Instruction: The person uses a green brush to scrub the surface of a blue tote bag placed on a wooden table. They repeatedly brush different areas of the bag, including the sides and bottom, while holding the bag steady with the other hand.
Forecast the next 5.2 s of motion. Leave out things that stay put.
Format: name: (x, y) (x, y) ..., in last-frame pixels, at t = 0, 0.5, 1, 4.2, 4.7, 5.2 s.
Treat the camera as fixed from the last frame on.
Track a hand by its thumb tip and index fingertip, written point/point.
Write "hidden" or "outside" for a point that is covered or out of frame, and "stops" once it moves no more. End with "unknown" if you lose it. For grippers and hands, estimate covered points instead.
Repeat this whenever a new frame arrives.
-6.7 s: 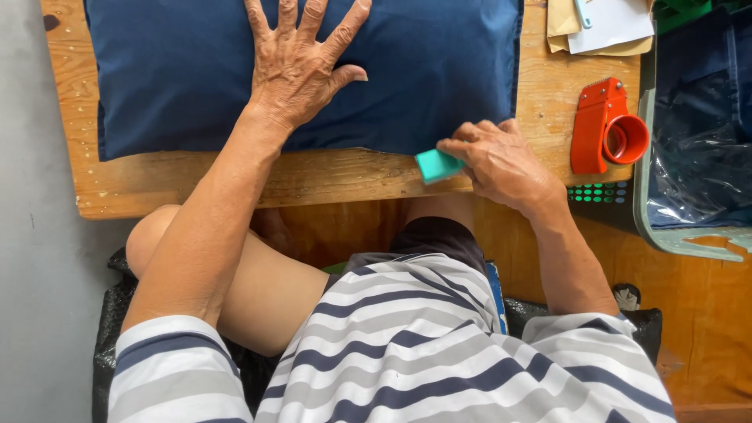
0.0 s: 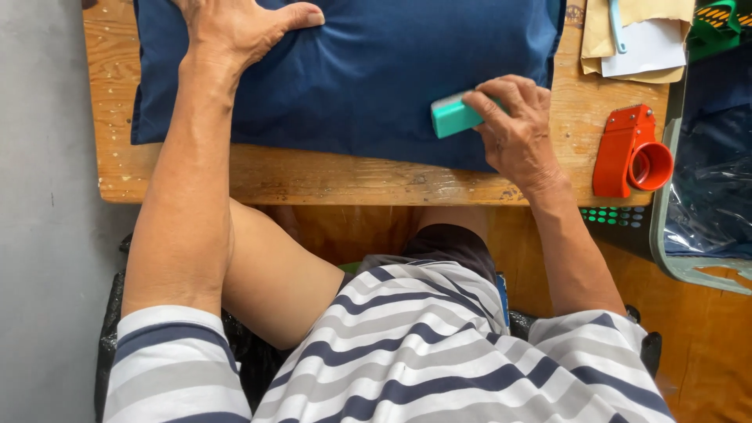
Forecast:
blue tote bag: hidden (359, 51) (380, 42) hidden hidden hidden
green scrub brush: (462, 114) (512, 201) (520, 96) hidden hidden (338, 141)
right hand: (479, 116)/(469, 97) (528, 211)/(512, 182) (510, 119)/(529, 88) (242, 153)/(237, 166) (245, 198)/(229, 185) (342, 168)/(351, 126)

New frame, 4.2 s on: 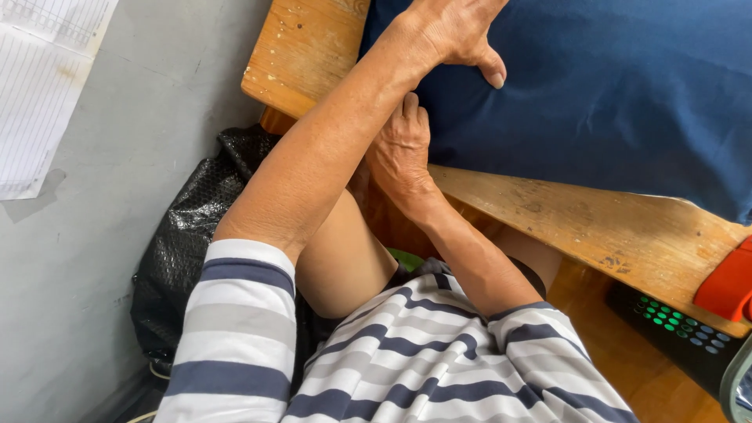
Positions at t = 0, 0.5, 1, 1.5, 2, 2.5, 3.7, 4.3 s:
blue tote bag: hidden hidden hidden (617, 33) (635, 47) (628, 55) (601, 45) (589, 34)
green scrub brush: hidden hidden (506, 140) (682, 53) (480, 152) (396, 180) (403, 167) (622, 50)
right hand: (394, 107)/(383, 117) (356, 148)/(349, 129) (491, 166)/(531, 131) (652, 87)/(718, 37) (486, 170)/(504, 138) (410, 187)/(410, 157) (412, 187)/(407, 154) (612, 78)/(666, 30)

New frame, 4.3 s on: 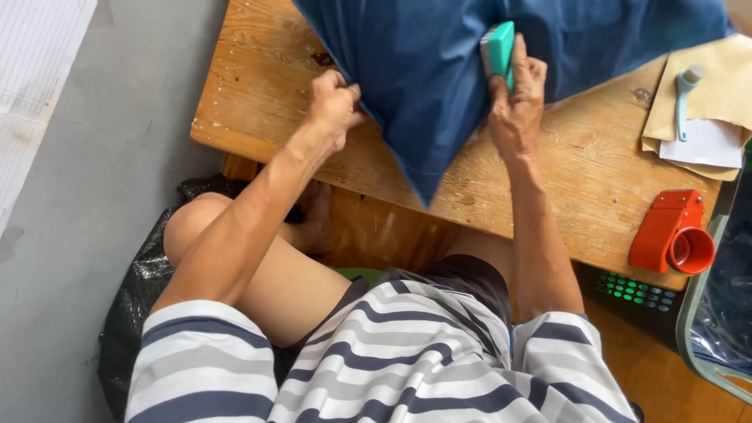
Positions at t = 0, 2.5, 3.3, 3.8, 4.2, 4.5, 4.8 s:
blue tote bag: (470, 47) (494, 46) (495, 55) (495, 57) (497, 57) (493, 49) (504, 44)
green scrub brush: (499, 55) (461, 120) (461, 121) (461, 121) (461, 123) (459, 121) (417, 23)
left hand: (360, 92)/(353, 88) (427, 36)/(415, 17) (396, 48)/(436, 27) (395, 50)/(435, 32) (408, 50)/(427, 24) (412, 43)/(413, 28) (387, 24)/(361, 6)
right hand: (501, 79)/(525, 34) (451, 133)/(479, 100) (452, 136)/(481, 104) (452, 136)/(481, 104) (453, 137)/(482, 105) (453, 136)/(483, 101) (416, 60)/(434, 12)

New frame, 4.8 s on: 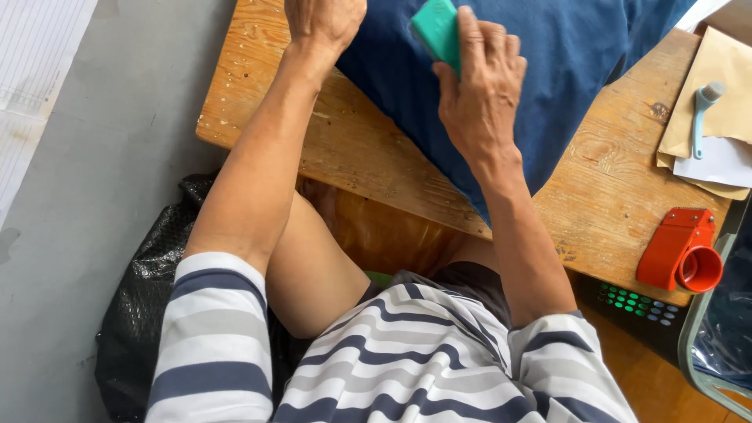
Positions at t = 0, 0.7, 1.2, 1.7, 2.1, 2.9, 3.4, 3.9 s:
blue tote bag: (529, 59) (507, 64) (502, 67) (498, 71) (497, 77) (505, 74) (506, 74) (507, 64)
green scrub brush: (441, 33) (419, 203) (430, 133) (460, 201) (460, 202) (463, 201) (461, 202) (444, 177)
left hand: (407, 31)/(381, 10) (411, 38)/outside unknown
right hand: (436, 70)/(460, 22) (425, 206)/(426, 178) (456, 140)/(435, 118) (465, 212)/(460, 185) (459, 214)/(461, 185) (459, 214)/(461, 185) (457, 215)/(461, 186) (457, 188)/(448, 154)

